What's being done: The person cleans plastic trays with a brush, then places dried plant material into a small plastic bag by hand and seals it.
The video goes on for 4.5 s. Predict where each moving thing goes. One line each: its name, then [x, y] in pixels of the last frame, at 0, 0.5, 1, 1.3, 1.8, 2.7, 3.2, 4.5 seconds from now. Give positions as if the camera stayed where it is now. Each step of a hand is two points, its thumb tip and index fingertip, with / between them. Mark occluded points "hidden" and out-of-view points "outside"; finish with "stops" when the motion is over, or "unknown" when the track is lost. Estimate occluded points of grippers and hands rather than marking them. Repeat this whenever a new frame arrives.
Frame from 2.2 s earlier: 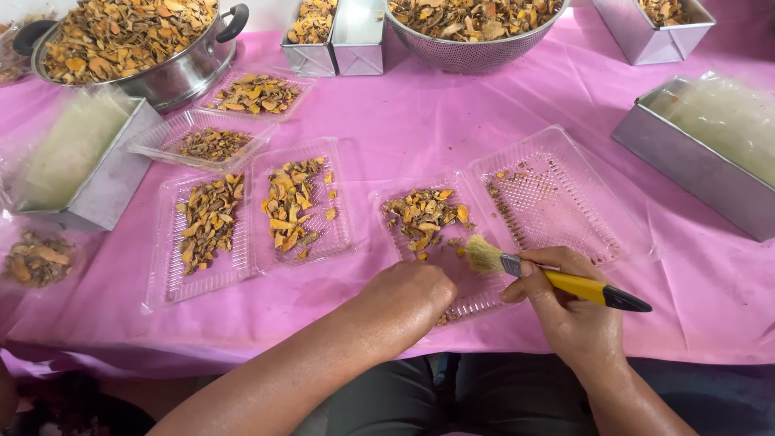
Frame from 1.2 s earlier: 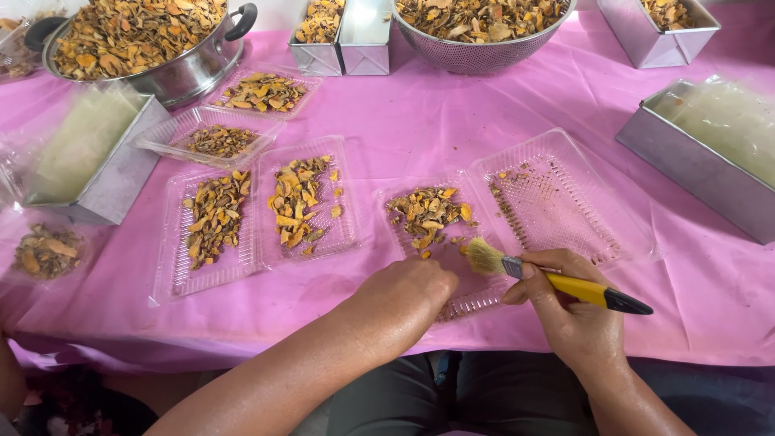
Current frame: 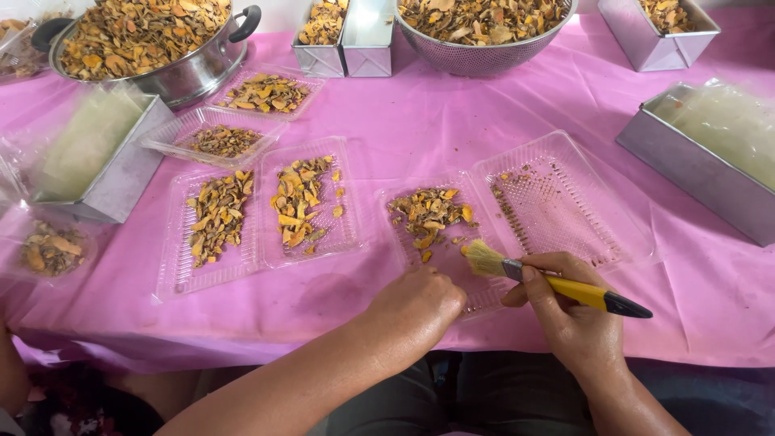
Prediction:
yellow-handled paintbrush: [556, 285] [608, 283] [595, 303] [620, 326] [666, 268] [607, 141] [634, 136] [593, 172]
clear plastic clamshell tray: [503, 233] [493, 232] [493, 232] [493, 231] [529, 233] [460, 234] [470, 241] [473, 228]
small heap of dried orange plant slices: [430, 216] [430, 216] [430, 216] [446, 213] [490, 257] [571, 256] [603, 236] [603, 236]
left hand: [411, 316]/[429, 330] [455, 280]/[466, 284] [448, 194]/[449, 194] [398, 195]/[424, 190] [438, 262]/[438, 262] [563, 332]/[564, 344] [542, 313]/[558, 317] [550, 312]/[565, 300]
right hand: [528, 273]/[521, 268] [576, 260]/[565, 252] [546, 288]/[541, 278] [551, 313]/[541, 300] [614, 265]/[611, 259] [530, 187]/[517, 183] [566, 167]/[563, 177] [516, 231]/[512, 231]

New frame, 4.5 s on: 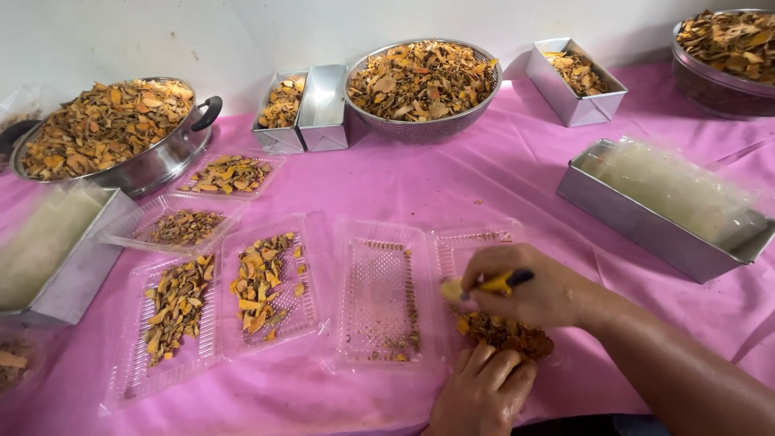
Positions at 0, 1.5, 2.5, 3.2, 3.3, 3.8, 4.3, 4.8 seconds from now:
yellow-handled paintbrush: [487, 286] [386, 327] stops
clear plastic clamshell tray: [434, 296] [437, 291] [425, 277] stops
small clear plastic bag: hidden hidden [654, 179] [476, 189] [469, 189] [477, 221] [497, 224] [441, 246]
left hand: [517, 377]/[529, 363] [522, 375]/[536, 348] [486, 322]/[490, 291] [536, 220]/[433, 121] [526, 220]/[435, 119] [485, 261]/[468, 181] [494, 270]/[500, 192] [434, 268]/[433, 198]
right hand: [471, 299]/[468, 299] [389, 330]/[391, 321] [661, 187]/[655, 173] [511, 223]/[506, 221] [493, 232]/[494, 223] [499, 216]/[495, 204] [483, 227]/[482, 216] [508, 209]/[502, 188]

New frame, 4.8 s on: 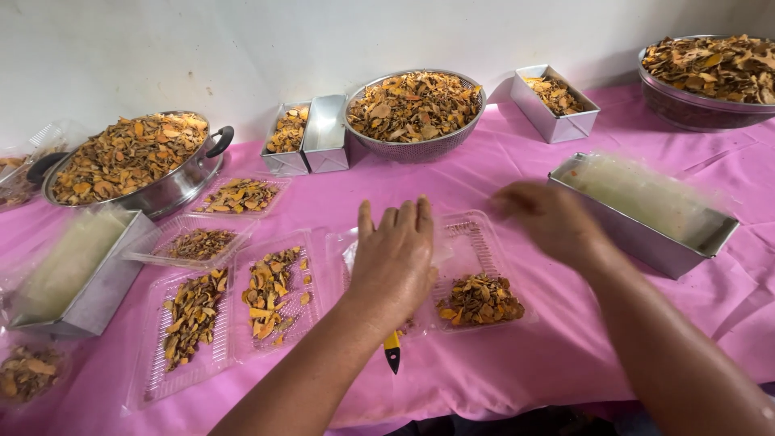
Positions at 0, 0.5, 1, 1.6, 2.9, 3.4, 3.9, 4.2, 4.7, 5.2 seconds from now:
small clear plastic bag: [434, 248] [430, 240] [430, 227] [420, 237] [421, 256] [435, 253] [441, 238] [432, 234] [430, 198] [429, 232]
spare clear plastic bag: hidden [633, 187] [671, 79] [628, 187] hidden hidden hidden hidden hidden hidden
left hand: [428, 269]/[424, 206] [440, 269]/[412, 197] [449, 249]/[413, 176] [427, 262]/[408, 197] [416, 290]/[411, 216] [406, 269]/[424, 203] [443, 267]/[429, 182] [432, 255]/[407, 163] [452, 239]/[399, 157] [411, 219]/[424, 204]
right hand: [494, 215]/[487, 196] [658, 172]/[660, 174] [754, 113]/[742, 100] [649, 186]/[649, 164] [468, 257]/[452, 240] [453, 258]/[440, 247] [454, 227]/[450, 221] [458, 236]/[438, 217] [448, 182]/[440, 188] [458, 221]/[439, 225]

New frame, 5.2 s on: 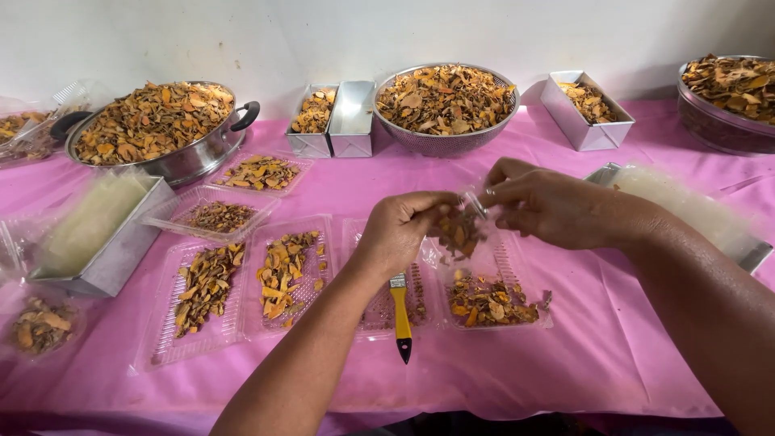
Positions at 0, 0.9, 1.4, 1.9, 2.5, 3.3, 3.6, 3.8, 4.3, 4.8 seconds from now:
small clear plastic bag: [460, 228] [465, 235] [463, 231] [445, 233] [439, 236] [467, 251] [474, 240] [474, 232] [466, 223] [466, 231]
left hand: [443, 213]/[457, 199] [493, 251]/[442, 174] [471, 249]/[447, 182] [453, 256]/[429, 186] [433, 260]/[425, 195] [447, 269]/[454, 215] [466, 270]/[465, 206] [471, 257]/[458, 190] [484, 248]/[442, 169] [476, 258]/[452, 165]
right hand: [494, 220]/[471, 222] [491, 222]/[480, 219] [567, 235]/[553, 212] [559, 305]/[550, 305] [505, 316]/[482, 292] [485, 251]/[477, 238] [485, 234]/[482, 213] [492, 221]/[479, 199] [489, 208]/[487, 191] [470, 262]/[451, 246]

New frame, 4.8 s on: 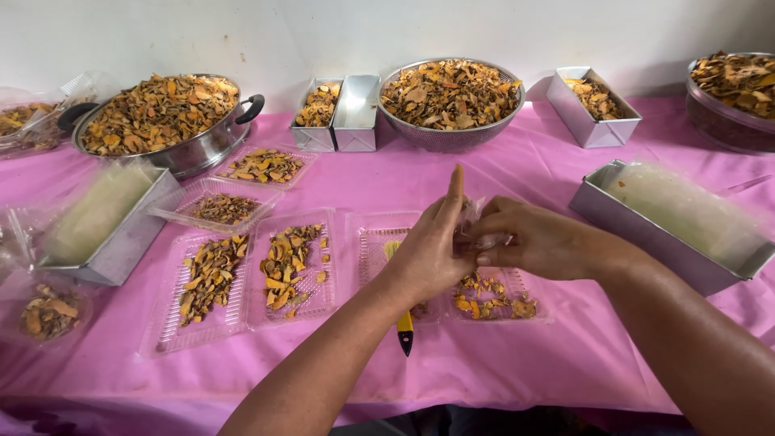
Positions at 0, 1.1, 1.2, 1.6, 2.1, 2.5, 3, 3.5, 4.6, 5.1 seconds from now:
small clear plastic bag: [467, 230] [433, 240] [433, 240] [438, 242] [443, 243] [451, 248] [462, 230] [456, 233] [436, 218] [424, 218]
small heap of dried orange plant slices: [490, 299] [490, 299] [490, 299] [471, 299] [472, 300] [494, 303] [494, 303] [494, 303] [482, 302] [422, 225]
left hand: [477, 257]/[454, 164] [425, 257]/[416, 173] [423, 257]/[416, 174] [427, 260]/[423, 180] [434, 266]/[429, 188] [443, 268]/[438, 190] [465, 259]/[447, 173] [470, 255]/[426, 164] [454, 222]/[396, 132] [438, 226]/[388, 141]
right hand: [470, 261]/[453, 245] [502, 264]/[505, 256] [494, 266]/[496, 263] [462, 297]/[454, 288] [463, 301]/[452, 290] [499, 252]/[481, 235] [471, 223]/[469, 219] [483, 240]/[475, 222] [482, 316]/[473, 301] [456, 348]/[461, 349]

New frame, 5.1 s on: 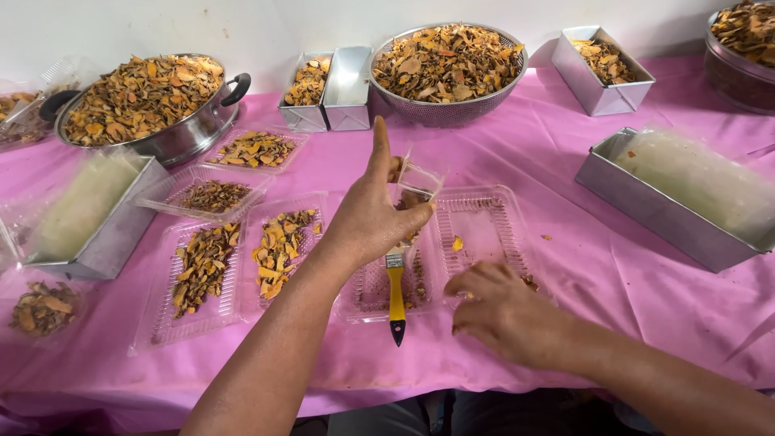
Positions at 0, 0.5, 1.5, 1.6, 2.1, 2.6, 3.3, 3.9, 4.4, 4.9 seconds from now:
small clear plastic bag: [415, 199] [420, 203] [440, 214] [441, 213] [461, 213] [468, 211] [468, 206] [476, 212] [448, 199] [447, 200]
small heap of dried orange plant slices: [413, 206] [416, 210] [435, 221] [436, 222] [456, 221] [463, 222] [462, 219] [470, 216] [443, 207] [441, 207]
left hand: [431, 207]/[373, 115] [431, 221]/[390, 124] [452, 240]/[419, 136] [454, 241]/[422, 137] [475, 241]/[443, 136] [476, 243]/[443, 135] [480, 244]/[445, 136] [497, 233]/[445, 127] [463, 220]/[412, 111] [460, 225]/[410, 116]
right hand: [454, 332]/[459, 332] [476, 283]/[466, 274] [513, 313]/[509, 318] [504, 309]/[507, 312] [505, 195]/[498, 173] [490, 204]/[488, 185] [482, 204]/[474, 188] [516, 188]/[509, 169] [517, 296]/[489, 292] [497, 290]/[506, 297]

